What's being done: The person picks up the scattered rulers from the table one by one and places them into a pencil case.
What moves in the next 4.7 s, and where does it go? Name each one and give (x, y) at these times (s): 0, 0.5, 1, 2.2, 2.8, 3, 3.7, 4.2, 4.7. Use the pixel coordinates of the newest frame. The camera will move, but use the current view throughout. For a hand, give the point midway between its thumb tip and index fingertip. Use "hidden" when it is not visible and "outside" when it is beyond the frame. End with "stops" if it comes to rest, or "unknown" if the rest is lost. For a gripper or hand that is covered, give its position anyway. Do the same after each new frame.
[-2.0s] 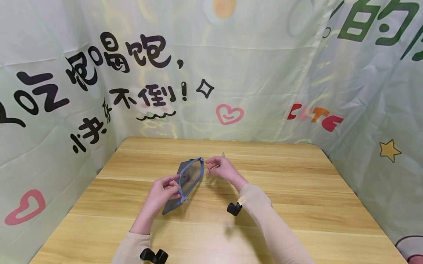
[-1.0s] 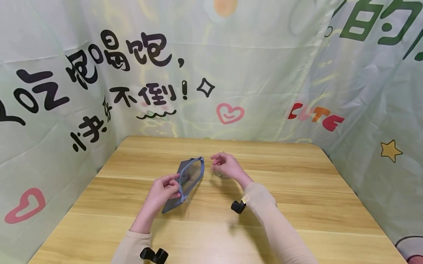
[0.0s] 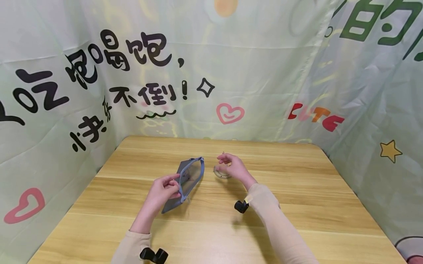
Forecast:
right hand: (221, 163) (222, 166) (223, 167) (224, 173) (227, 174) stops

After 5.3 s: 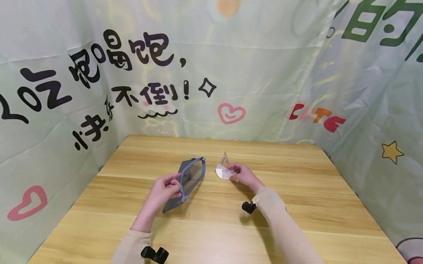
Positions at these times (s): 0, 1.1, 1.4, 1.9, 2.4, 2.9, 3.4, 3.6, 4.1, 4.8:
clear semicircular protractor: (224, 172) (225, 172) (225, 173) (225, 173) (223, 173) (222, 172) (220, 170) (220, 169) (217, 169) (213, 167)
right hand: (232, 175) (233, 175) (233, 174) (233, 174) (232, 172) (231, 170) (229, 170) (228, 170) (225, 170) (221, 168)

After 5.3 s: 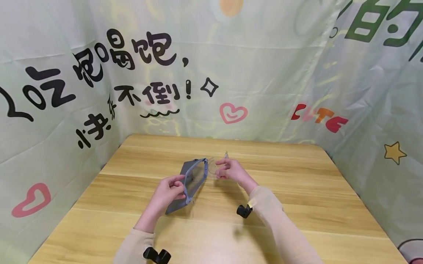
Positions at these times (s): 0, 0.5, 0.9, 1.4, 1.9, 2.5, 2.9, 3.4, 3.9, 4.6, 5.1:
clear semicircular protractor: (210, 168) (207, 168) (204, 170) (202, 171) (199, 171) (197, 171) (197, 171) (196, 172) stops
right hand: (220, 169) (218, 169) (215, 169) (212, 169) (210, 169) (207, 169) stops

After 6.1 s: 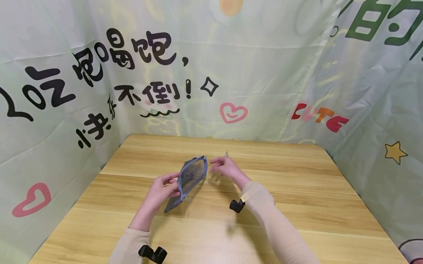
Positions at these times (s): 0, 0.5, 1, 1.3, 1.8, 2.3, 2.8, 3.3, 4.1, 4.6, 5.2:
clear triangular ruler: (227, 155) (227, 155) (227, 155) (227, 155) (227, 155) (227, 155) (227, 155) (227, 155) (223, 162) stops
right hand: (214, 167) (220, 165) (225, 163) (227, 162) (229, 160) (228, 161) (228, 162) (229, 163) (228, 163) (230, 164) (231, 165)

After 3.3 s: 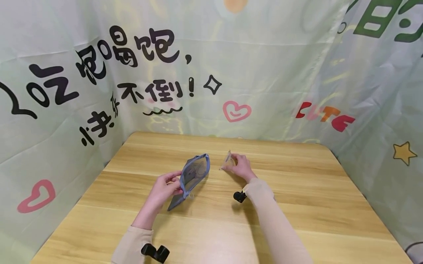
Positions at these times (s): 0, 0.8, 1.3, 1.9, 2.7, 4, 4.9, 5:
clear triangular ruler: (228, 162) (226, 162) (228, 163) (228, 165) (228, 167) (229, 173) stops
right hand: (231, 162) (231, 162) (233, 163) (234, 164) (236, 167) (239, 175) (238, 178) (238, 178)

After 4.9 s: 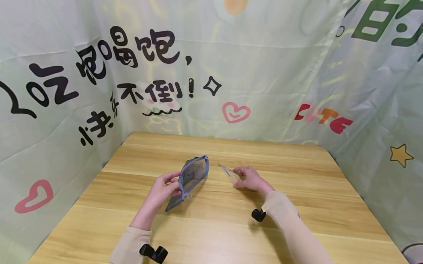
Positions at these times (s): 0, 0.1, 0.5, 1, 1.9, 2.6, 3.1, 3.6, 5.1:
clear triangular ruler: (231, 175) (231, 174) (231, 175) (230, 175) (230, 176) (230, 177) (230, 178) (230, 178) (221, 175)

